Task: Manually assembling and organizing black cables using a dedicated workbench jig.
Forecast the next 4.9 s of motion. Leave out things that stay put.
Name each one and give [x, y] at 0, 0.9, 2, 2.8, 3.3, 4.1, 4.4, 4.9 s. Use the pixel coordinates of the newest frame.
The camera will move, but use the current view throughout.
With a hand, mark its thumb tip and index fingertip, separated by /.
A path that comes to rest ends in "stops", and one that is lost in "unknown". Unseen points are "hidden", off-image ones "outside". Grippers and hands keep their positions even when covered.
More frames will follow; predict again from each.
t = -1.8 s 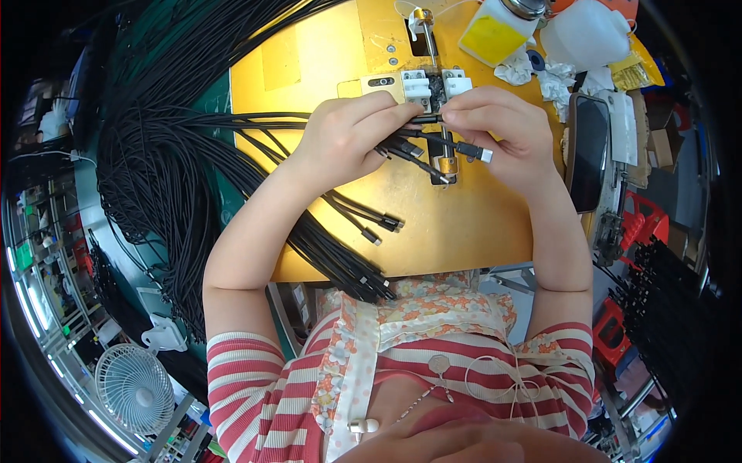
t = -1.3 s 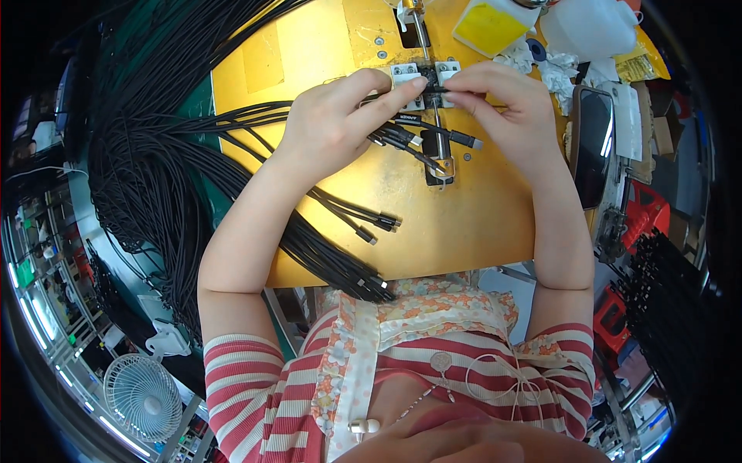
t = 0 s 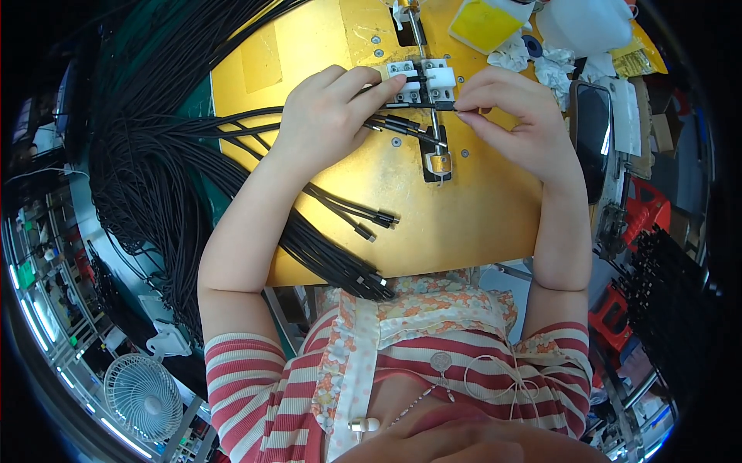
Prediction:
black cable with connector: [416, 79] [396, 182] stops
black cable with connector: [436, 105] [410, 112] [419, 79] [406, 205] stops
black cable with connector: [400, 124] [395, 136] [401, 115] [408, 125] [423, 78] [422, 78] [415, 79] [387, 213]
black cable with connector: [427, 139] [416, 148] [422, 141] [420, 165] [422, 130] [424, 121] [424, 107] [422, 128]
black cable with connector: hidden hidden hidden hidden [391, 117] [389, 111] [391, 107] [384, 138]
left hand: [364, 109]/[404, 83] [368, 138]/[400, 103] [368, 120]/[406, 84] [348, 147]/[385, 116] [360, 107]/[408, 82] [364, 109]/[406, 79] [369, 111]/[404, 84] [379, 153]/[388, 125]
right hand: [464, 118]/[464, 107] [433, 113]/[435, 106] [428, 132]/[421, 119] [435, 127]/[434, 115] [442, 80]/[444, 70] [448, 101]/[448, 86] [453, 119]/[456, 107] [455, 129]/[456, 120]

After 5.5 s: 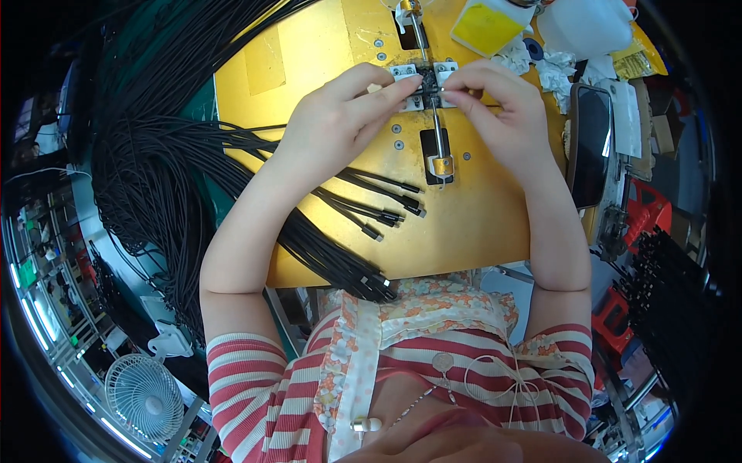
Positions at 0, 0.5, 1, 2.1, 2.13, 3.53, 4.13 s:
bundle of black cables: [317, 250] [317, 250] [317, 250] [317, 250] [317, 250] [317, 250] [282, 257]
black cable with connector: [430, 91] [422, 80] [411, 83] [407, 199] [407, 199] [407, 199] hidden
black cable with connector: hidden hidden hidden [433, 101] [434, 95] [420, 80] hidden
left hand: [392, 115]/[413, 92] [376, 100]/[404, 73] [366, 99]/[367, 85] [391, 130]/[418, 104] [386, 120]/[416, 92] [378, 104]/[406, 82] [298, 278]/[307, 246]
right hand: [449, 98]/[450, 92] [447, 88]/[450, 80] [453, 98]/[450, 88] [455, 117]/[459, 108] [458, 105]/[461, 95] [446, 99]/[441, 90] [455, 81]/[455, 70]

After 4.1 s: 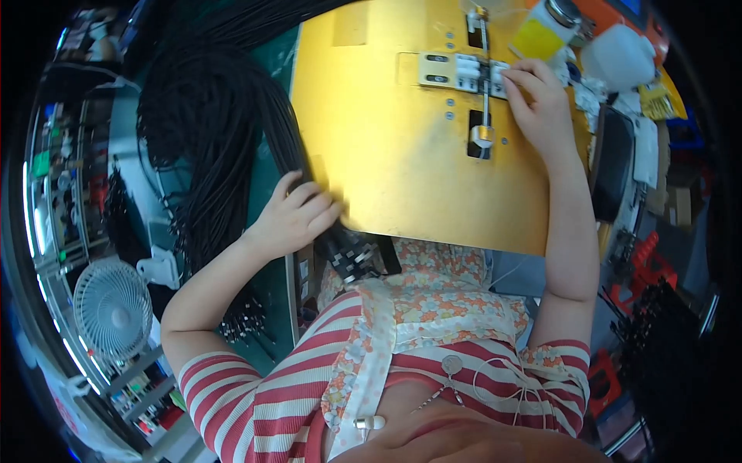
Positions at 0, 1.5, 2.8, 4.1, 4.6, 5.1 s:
left hand: [318, 230]/[339, 196] outside outside [449, 91]/[473, 74] [422, 95]/[464, 76] [432, 94]/[464, 73]
right hand: [506, 84]/[507, 76] [502, 95]/[503, 88] [502, 90]/[502, 84] [499, 93]/[495, 81] [495, 86]/[499, 81] [471, 109]/[465, 93]

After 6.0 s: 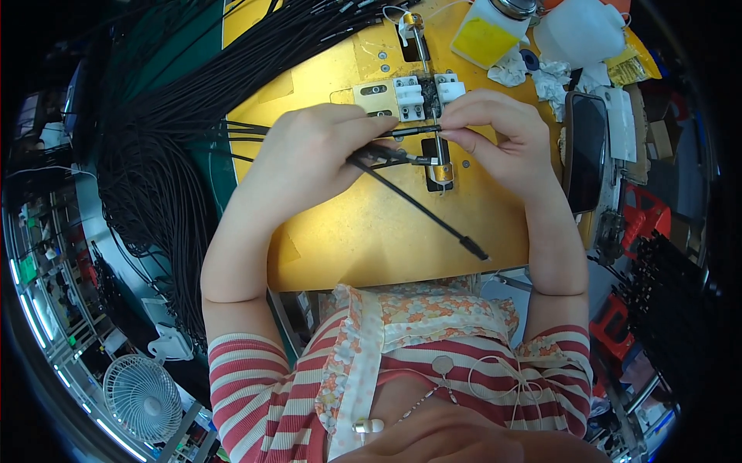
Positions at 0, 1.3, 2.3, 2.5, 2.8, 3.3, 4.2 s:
black cable with connector: [417, 130] [422, 93] [385, 215] stops
black cable with connector: [394, 154] [404, 130] [427, 94] [425, 92] [425, 94] [418, 94] [398, 214]
black cable with connector: hidden hidden [387, 134] [391, 132] [390, 131] [416, 119] [425, 91]
black cable with connector: [466, 242] hidden [485, 172] [474, 145] [474, 154] [468, 155] [469, 134]
left hand: [370, 148]/[386, 124] [385, 125]/[407, 99] [368, 127]/[407, 100] [365, 120]/[408, 94] [374, 130]/[408, 98] [382, 128]/[407, 98] [373, 115]/[410, 94]
right hand: [448, 134]/[445, 124] [422, 141]/[422, 128] [447, 99]/[446, 92] [445, 96]/[445, 90] [450, 106]/[449, 100] [453, 124]/[451, 115] [445, 95]/[446, 88]

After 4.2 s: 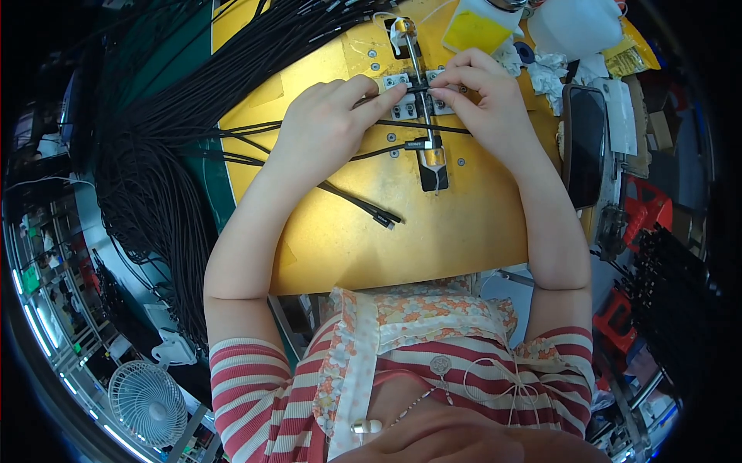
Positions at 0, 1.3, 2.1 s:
black cable with connector: [417, 88] hidden [400, 208]
black cable with connector: [464, 131] [460, 110] [418, 89]
left hand: [365, 115]/[402, 91] [356, 145]/[387, 94] [367, 118]/[402, 93]
right hand: [438, 91]/[439, 84] [494, 118]/[489, 99] [437, 92]/[440, 86]

